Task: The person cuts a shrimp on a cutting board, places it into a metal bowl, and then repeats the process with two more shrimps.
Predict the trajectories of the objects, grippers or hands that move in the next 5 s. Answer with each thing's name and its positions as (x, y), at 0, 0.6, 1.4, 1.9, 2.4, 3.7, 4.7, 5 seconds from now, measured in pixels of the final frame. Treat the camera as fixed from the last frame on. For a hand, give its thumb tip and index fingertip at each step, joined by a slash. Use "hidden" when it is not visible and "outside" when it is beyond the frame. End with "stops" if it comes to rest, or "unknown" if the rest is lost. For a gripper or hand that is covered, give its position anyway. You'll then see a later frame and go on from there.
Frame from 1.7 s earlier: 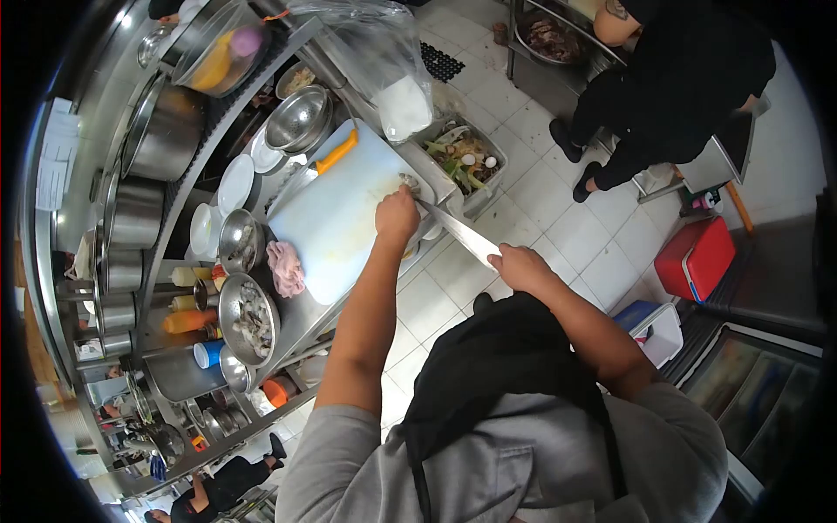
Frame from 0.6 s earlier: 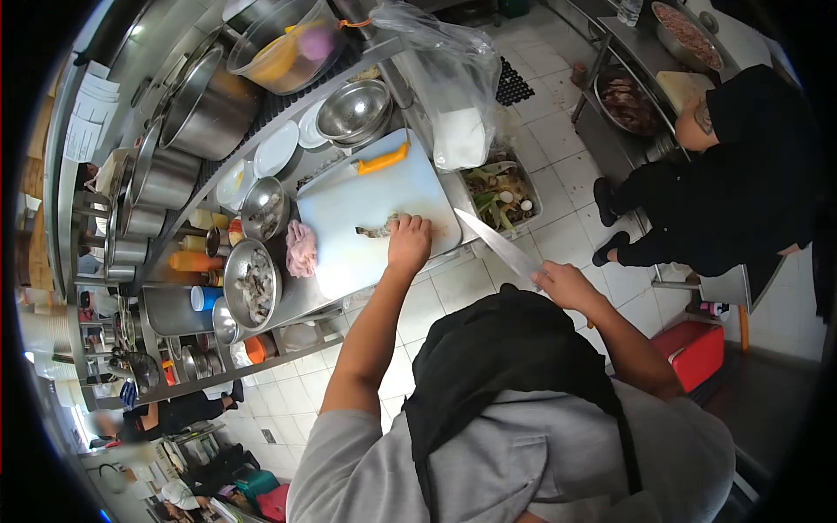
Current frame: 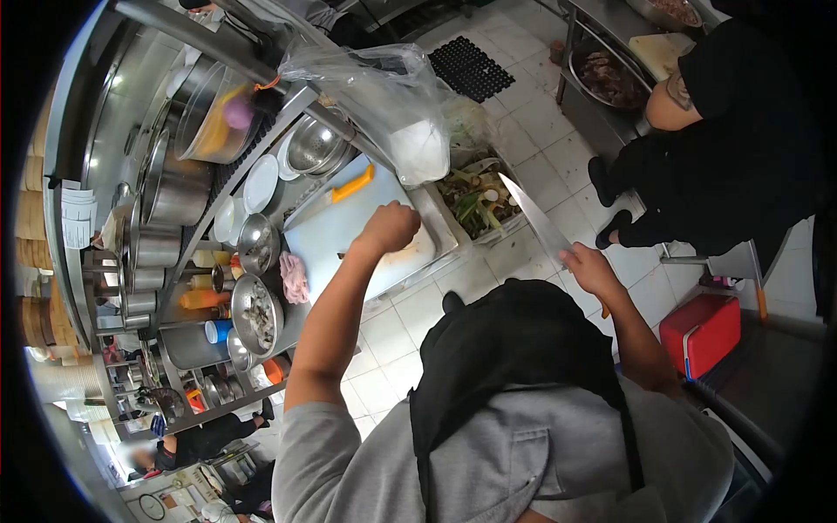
large chef's knife: (545, 231) (544, 225) (549, 236) (549, 237) (504, 238) (436, 245) stops
raw grey shrimp: (362, 238) (362, 238) (362, 238) (362, 238) (347, 257) (323, 295) stops
left hand: (408, 229)/(407, 230) (408, 244)/(406, 243) (446, 180)/(450, 175) (441, 172)/(443, 165) (381, 247)/(370, 246) (406, 244)/(402, 239) stops
right hand: (563, 253)/(573, 259) (561, 244)/(572, 249) (564, 255)/(574, 260) (565, 258)/(576, 264) (540, 265)/(549, 258) (474, 258)/(479, 250) (481, 264)/(486, 257) (482, 263)/(484, 257)

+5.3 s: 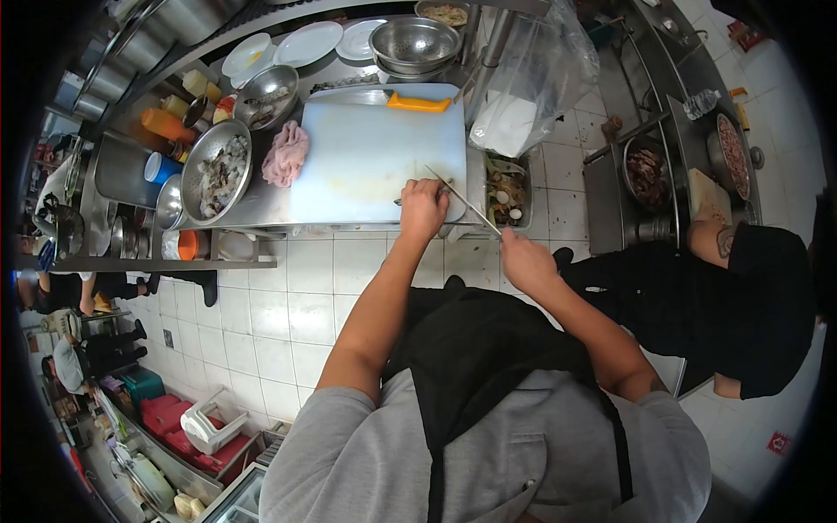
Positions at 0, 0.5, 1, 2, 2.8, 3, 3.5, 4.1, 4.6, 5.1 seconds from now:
large chef's knife: (476, 212) (486, 227) (475, 217) (475, 222) (477, 226) (479, 229) (477, 232) (471, 225) (474, 234) (468, 227)
left hand: (444, 195)/(440, 185) (441, 199)/(438, 190) (440, 197)/(438, 190) (440, 203)/(438, 193) (440, 203)/(437, 193) (440, 202)/(438, 193) (438, 205)/(433, 197) (437, 206)/(433, 197) (434, 206)/(431, 201) (432, 209)/(428, 204)
right hand: (509, 250)/(512, 244) (514, 263)/(518, 259) (503, 255)/(508, 250) (503, 257)/(509, 254) (506, 262)/(513, 258) (508, 265)/(513, 262) (505, 268)/(512, 263) (497, 261)/(504, 257) (501, 271)/(508, 267) (498, 265)/(504, 261)

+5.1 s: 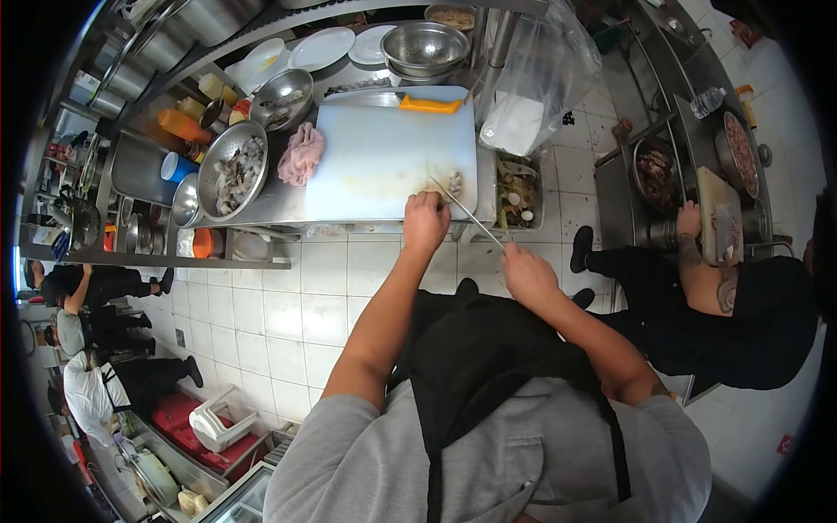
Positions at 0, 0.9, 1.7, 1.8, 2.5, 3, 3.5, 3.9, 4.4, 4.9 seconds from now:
large chef's knife: (479, 224) (488, 212) (505, 214) (508, 218) (477, 213) (480, 220) (475, 210) (480, 221) (472, 213) (482, 221)
right hand: (508, 260)/(514, 257) (515, 253)/(522, 248) (522, 252)/(531, 250) (520, 251)/(530, 249) (509, 246)/(517, 243) (516, 252)/(519, 245) (509, 247)/(515, 241) (518, 256)/(518, 247) (506, 248)/(510, 243) (517, 258)/(518, 250)

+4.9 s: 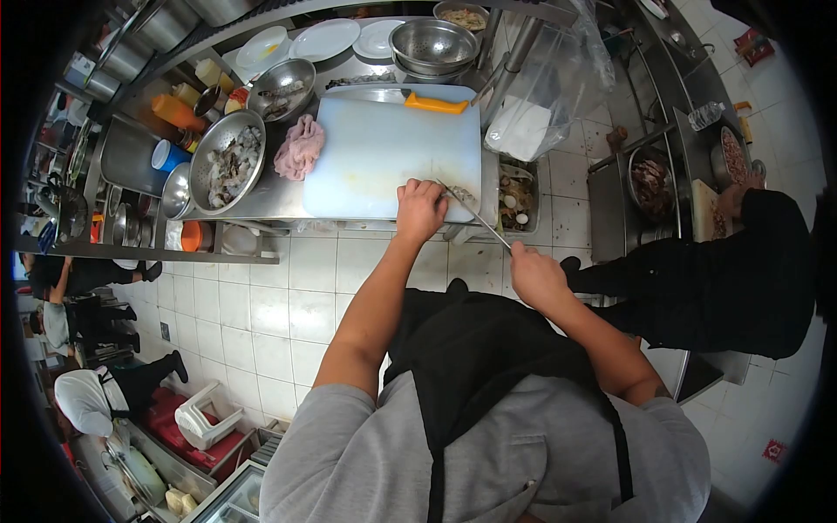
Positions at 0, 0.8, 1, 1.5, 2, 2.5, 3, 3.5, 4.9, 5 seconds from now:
right hand: (520, 264)/(522, 256) (514, 266)/(521, 260) (517, 267)/(521, 262) (504, 256)/(509, 252) (513, 267)/(520, 263) (505, 257)/(511, 253) (514, 267)/(522, 262) (510, 258)/(513, 253) (522, 266)/(529, 263) (522, 268)/(526, 262)

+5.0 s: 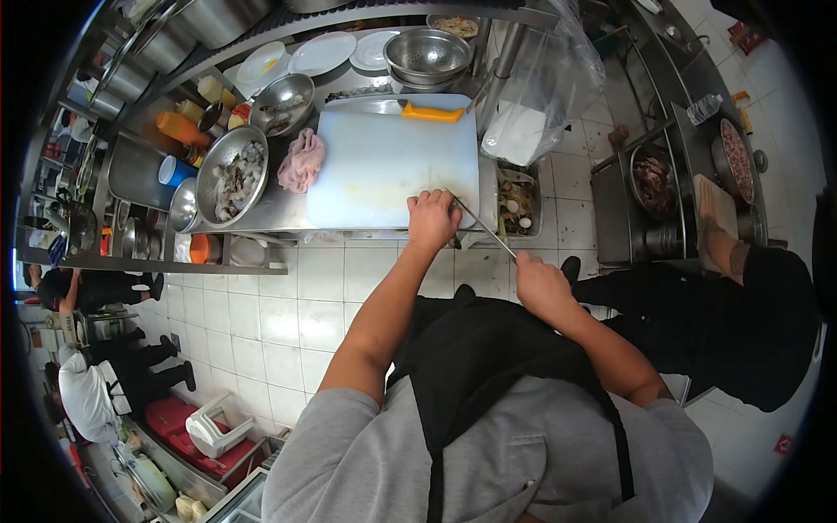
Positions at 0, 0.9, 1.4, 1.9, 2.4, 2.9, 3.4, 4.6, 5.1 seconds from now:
large chef's knife: (493, 234) (507, 224) (484, 219) (487, 224) (487, 222) (483, 217) (482, 218) (489, 222) (479, 222)
raw grey shrimp: (449, 203) (435, 209) (425, 205) (411, 199) (430, 202) stops
left hand: (455, 209)/(449, 203) (439, 208)/(431, 212) (429, 200)/(432, 202) (421, 210)/(415, 204) (449, 201)/(442, 194) stops
right hand: (521, 271)/(525, 266) (528, 260)/(535, 257) (507, 251)/(515, 248) (514, 260)/(520, 256) (513, 258)/(520, 254) (511, 255)/(516, 249) (514, 256)/(515, 251) (517, 258)/(521, 254) (513, 259)/(513, 255)

